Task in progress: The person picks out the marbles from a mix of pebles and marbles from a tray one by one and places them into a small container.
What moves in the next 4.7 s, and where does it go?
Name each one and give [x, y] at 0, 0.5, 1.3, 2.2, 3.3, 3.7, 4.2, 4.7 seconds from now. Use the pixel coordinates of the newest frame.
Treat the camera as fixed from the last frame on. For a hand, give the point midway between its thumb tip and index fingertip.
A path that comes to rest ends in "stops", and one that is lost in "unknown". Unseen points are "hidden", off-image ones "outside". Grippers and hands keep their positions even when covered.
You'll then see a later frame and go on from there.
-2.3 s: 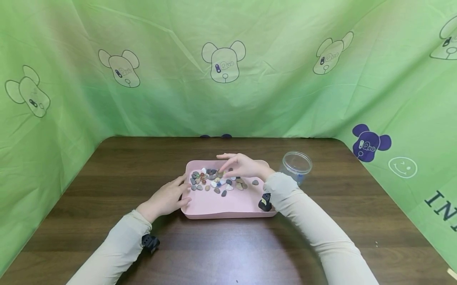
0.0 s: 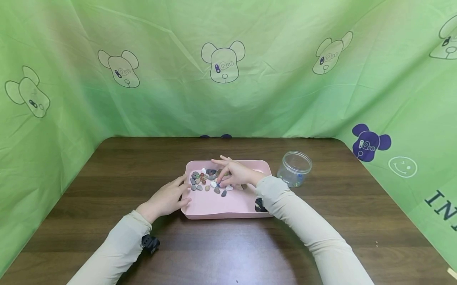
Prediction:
blue glass marble: [218, 184] [218, 182] [224, 174] [236, 169] [258, 167] [269, 167] [281, 166] [291, 166]
right hand: [232, 185] [231, 181] [237, 173] [248, 169] [272, 168] [282, 168] [295, 167] [305, 167]

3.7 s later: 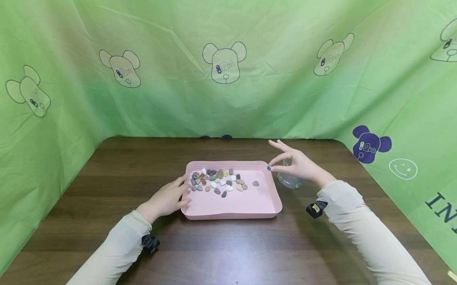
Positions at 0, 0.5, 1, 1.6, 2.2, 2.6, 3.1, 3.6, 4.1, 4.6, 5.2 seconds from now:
blue glass marble: [269, 168] [282, 167] [291, 167] [298, 168] [301, 169] hidden hidden hidden hidden hidden hidden
right hand: [283, 169] [296, 168] [306, 168] [311, 169] [315, 169] [316, 168] [297, 162] [276, 160] [260, 156] [250, 159] [242, 166]

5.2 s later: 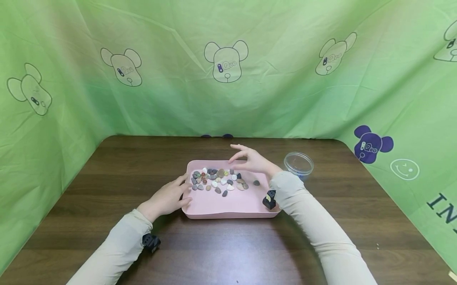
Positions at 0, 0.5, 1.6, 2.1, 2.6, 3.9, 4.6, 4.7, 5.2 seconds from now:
yellow glass marble: [226, 173] [226, 173] [226, 172] [226, 172] [226, 172] [235, 163] [250, 159] [253, 159] [269, 159]
right hand: [243, 166] [240, 170] [238, 174] unknown

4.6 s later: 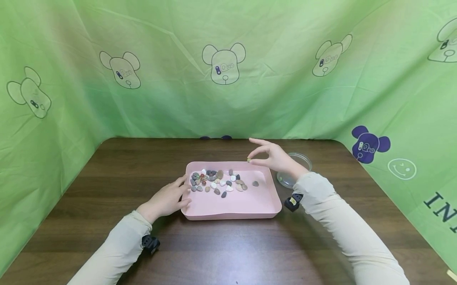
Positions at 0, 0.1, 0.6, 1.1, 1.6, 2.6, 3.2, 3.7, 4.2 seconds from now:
yellow glass marble: [248, 160] [251, 160] [267, 160] [280, 162] [291, 163] [304, 165] hidden hidden hidden
right hand: [262, 161] [265, 161] [280, 160] [293, 162] [304, 163] [316, 166] [318, 164] [301, 159] [275, 159]

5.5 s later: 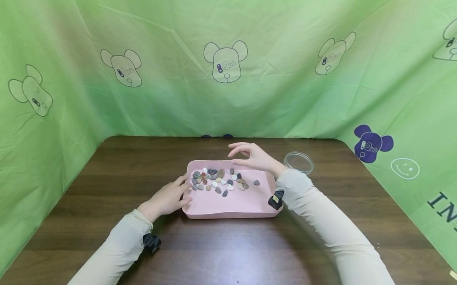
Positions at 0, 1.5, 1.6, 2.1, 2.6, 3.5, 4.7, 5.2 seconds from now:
dark red glass marble: [205, 181] [205, 181] [205, 181] [205, 181] [204, 182] [209, 177] [222, 167] [229, 165]
right hand: [243, 160] [217, 181] [217, 182] [217, 181] [217, 183] [222, 177] [235, 168] [241, 165]

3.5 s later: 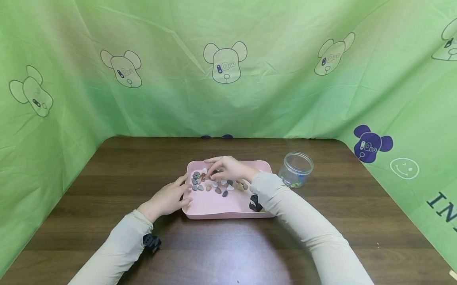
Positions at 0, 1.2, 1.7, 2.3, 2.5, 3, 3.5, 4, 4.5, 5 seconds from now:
dark red glass marble: [208, 177] [222, 168] [229, 166] [237, 165] [240, 164] [248, 163] [260, 163] [271, 164] [280, 166] [287, 168]
right hand: [222, 177] [235, 168] [241, 165] [250, 164] [252, 164] [260, 164] [272, 164] [284, 164] [293, 166] [300, 167]

